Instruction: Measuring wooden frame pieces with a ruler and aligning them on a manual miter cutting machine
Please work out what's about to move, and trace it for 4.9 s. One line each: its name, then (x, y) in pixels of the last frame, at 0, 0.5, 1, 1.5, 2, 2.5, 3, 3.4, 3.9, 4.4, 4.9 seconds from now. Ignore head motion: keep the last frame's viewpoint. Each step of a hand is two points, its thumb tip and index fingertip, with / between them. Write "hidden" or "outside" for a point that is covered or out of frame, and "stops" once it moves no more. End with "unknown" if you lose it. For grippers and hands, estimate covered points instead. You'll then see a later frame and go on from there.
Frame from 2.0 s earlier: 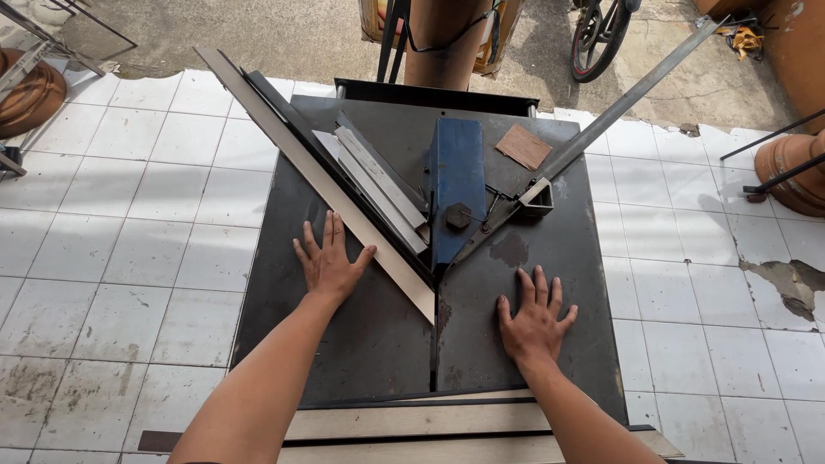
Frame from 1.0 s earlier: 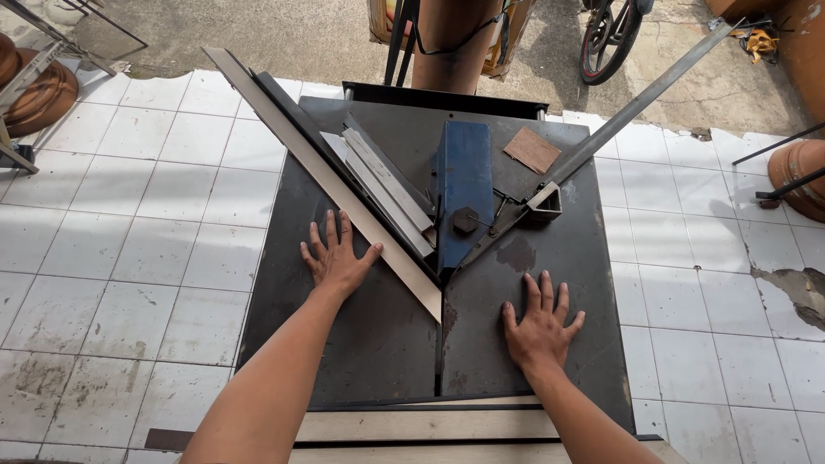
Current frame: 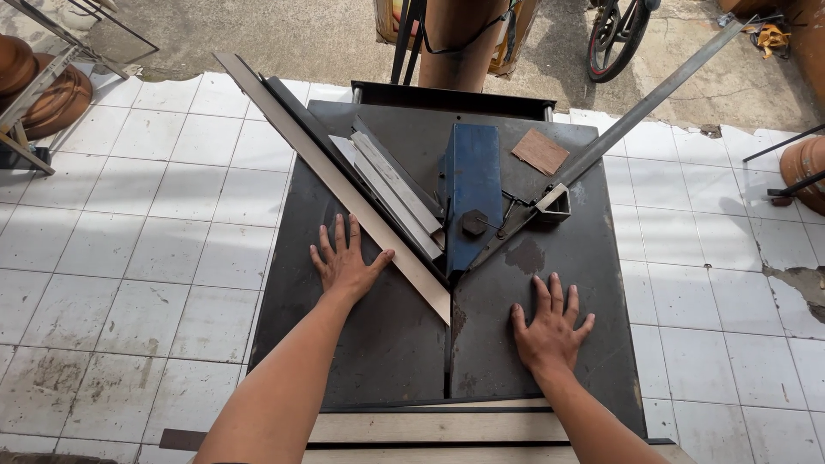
mitered wooden frame strip with gold face: (338, 192) (337, 193) (338, 192) (340, 193) (343, 149) (337, 184) (339, 191) (337, 192) (337, 191) (345, 148) (338, 178)
black sliding miter table with angled fences: (450, 258) (450, 259) (451, 258) (451, 259) (452, 213) (451, 253) (452, 256) (452, 256) (452, 259) (455, 211) (451, 248)
left hand: (393, 250)/(354, 216) (393, 252)/(355, 217) (395, 253)/(356, 218) (395, 253)/(356, 219) (396, 207)/(359, 176) (393, 247)/(355, 212) (393, 251)/(355, 216) (394, 252)/(355, 218) (395, 251)/(355, 218) (398, 205)/(360, 176) (394, 241)/(355, 206)
right hand: (518, 306)/(536, 280) (518, 305)/(536, 280) (519, 306)/(536, 280) (518, 307)/(536, 282) (516, 258)/(533, 236) (518, 300)/(535, 275) (519, 303)/(536, 279) (518, 304)/(536, 280) (517, 308)/(536, 281) (514, 257)/(533, 234) (514, 294)/(534, 268)

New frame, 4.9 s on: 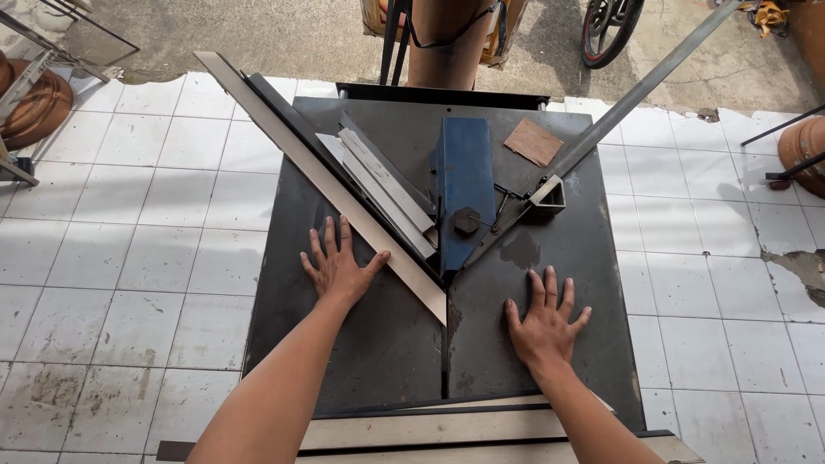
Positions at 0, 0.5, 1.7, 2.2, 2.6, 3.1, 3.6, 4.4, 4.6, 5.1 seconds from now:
mitered wooden frame strip with gold face: (326, 188) (329, 178) (328, 193) (329, 196) (332, 195) (337, 197) (334, 194) (305, 309) (726, 121) (553, 142)
left hand: (386, 251)/(345, 215) (387, 239)/(346, 205) (387, 256)/(345, 220) (388, 259)/(347, 221) (398, 242)/(360, 214) (382, 270)/(407, 251) (384, 290)/(411, 254) (526, 236)/(530, 219) (676, 189)/(667, 109) outside
right hand: (512, 300)/(532, 272) (512, 288)/(532, 262) (511, 305)/(533, 278) (514, 308)/(534, 282) (519, 252)/(532, 265) (529, 248)/(535, 258) (537, 347)/(538, 358) (683, 221)/(606, 206) (813, 91)/(731, 67) (656, 315)/(625, 309)

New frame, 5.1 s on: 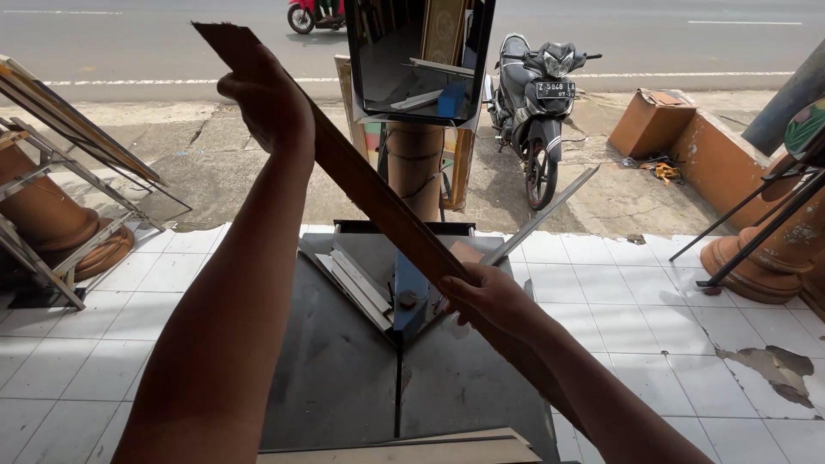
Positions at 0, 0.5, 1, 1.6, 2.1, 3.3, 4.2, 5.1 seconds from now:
mitered wooden frame strip with gold face: (389, 215) (406, 453) (428, 456) (431, 439) (431, 438) (383, 422) (361, 402) (338, 409)
long steel ruler: outside outside outside outside outside (510, 401) (427, 396) (412, 408)
left hand: (281, 65)/(262, 80) outside outside outside/(270, 462) outside (190, 428)/(229, 410) (200, 374)/(229, 364) (173, 387)/(202, 376)
right hand: (437, 278)/(445, 292) (455, 459)/(455, 446) outside outside outside (538, 405)/(566, 399) (431, 403)/(445, 390) (343, 291)/(347, 295)

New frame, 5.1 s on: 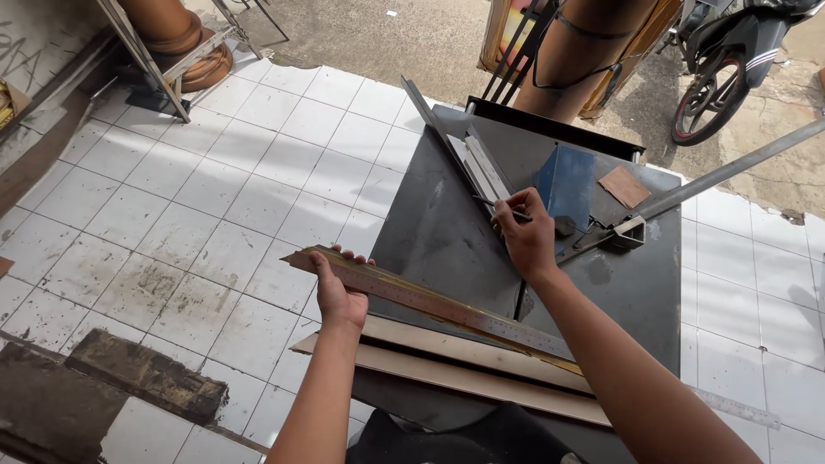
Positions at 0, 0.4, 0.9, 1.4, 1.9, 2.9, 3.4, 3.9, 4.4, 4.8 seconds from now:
mitered wooden frame strip with gold face: (470, 327) (477, 336) (478, 329) (477, 321) (471, 316) (470, 312) (478, 291) (499, 283) (484, 290) (493, 300)
long steel ruler: (516, 333) (503, 340) (510, 335) (508, 329) (501, 326) (501, 322) (509, 298) (558, 296) (572, 314) (591, 324)
thin black pen: (503, 209) (532, 334) (552, 330) (555, 326) (556, 327) (559, 325) (551, 293) (571, 279) (661, 321) (677, 329)
left hand: (312, 252)/(337, 248) (315, 256)/(330, 262) (312, 260)/(331, 254) (303, 248)/(336, 240) (304, 239)/(332, 234) (302, 236)/(333, 230) (291, 217)/(320, 217) (279, 208)/(301, 206) (273, 216)/(297, 210) (285, 225)/(303, 224)
right hand: (508, 202)/(509, 208) (510, 337)/(523, 357) (529, 346)/(537, 353) (530, 338)/(546, 345) (530, 337)/(542, 345) (532, 335)/(541, 343) (525, 311)/(533, 318) (549, 310)/(560, 288) (639, 348)/(643, 335) (662, 378)/(665, 345)

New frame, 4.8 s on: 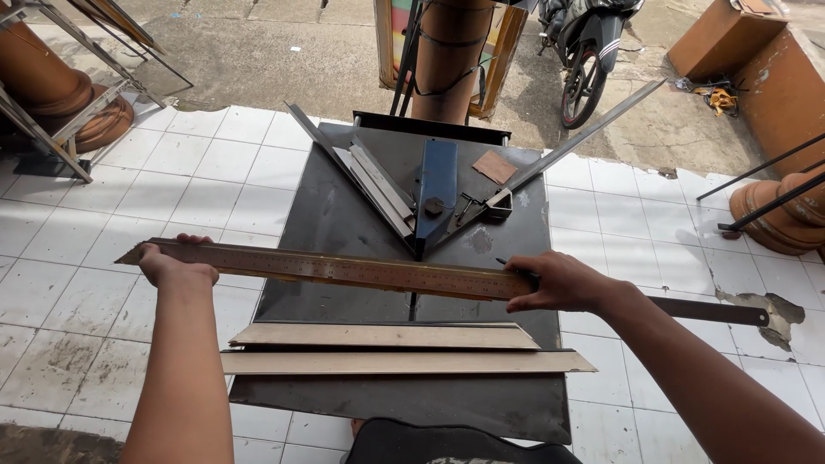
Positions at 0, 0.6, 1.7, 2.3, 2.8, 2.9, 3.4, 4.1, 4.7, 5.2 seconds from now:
mitered wooden frame strip with gold face: (361, 277) (359, 282) (350, 288) (349, 285) (351, 287) (353, 287) (349, 284) (346, 262) (396, 284) (402, 295)
long steel ruler: (447, 280) (450, 288) (427, 290) (427, 289) (429, 291) (429, 292) (425, 289) (412, 273) (454, 292) (455, 300)
thin black pen: (514, 268) (516, 273) (521, 284) (518, 284) (514, 286) (511, 287) (500, 282) (495, 277) (531, 294) (553, 296)
left hand: (154, 249)/(172, 245) (151, 249)/(167, 245) (129, 249)/(150, 246) (132, 249)/(150, 244) (138, 252)/(155, 248) (140, 253)/(157, 248) (143, 251)/(163, 246) (214, 210)/(233, 216) (201, 243)/(233, 226) (230, 266)/(263, 256)
right hand: (508, 311)/(511, 284) (526, 314)/(505, 288) (523, 275)/(526, 302) (517, 286)/(528, 303) (512, 287)/(518, 307) (508, 293)/(510, 308) (502, 295)/(507, 308) (498, 287)/(493, 293) (536, 307)/(534, 319) (557, 316)/(553, 324)

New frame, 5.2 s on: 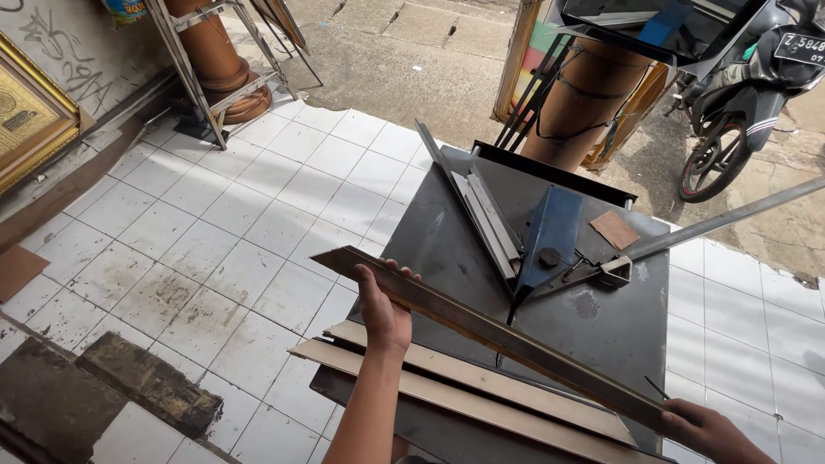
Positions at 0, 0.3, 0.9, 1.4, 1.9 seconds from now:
right hand: (660, 414)/(651, 421) (662, 412)/(653, 414) (665, 403)/(656, 402) (659, 403)/(648, 408) (662, 400)/(654, 399)

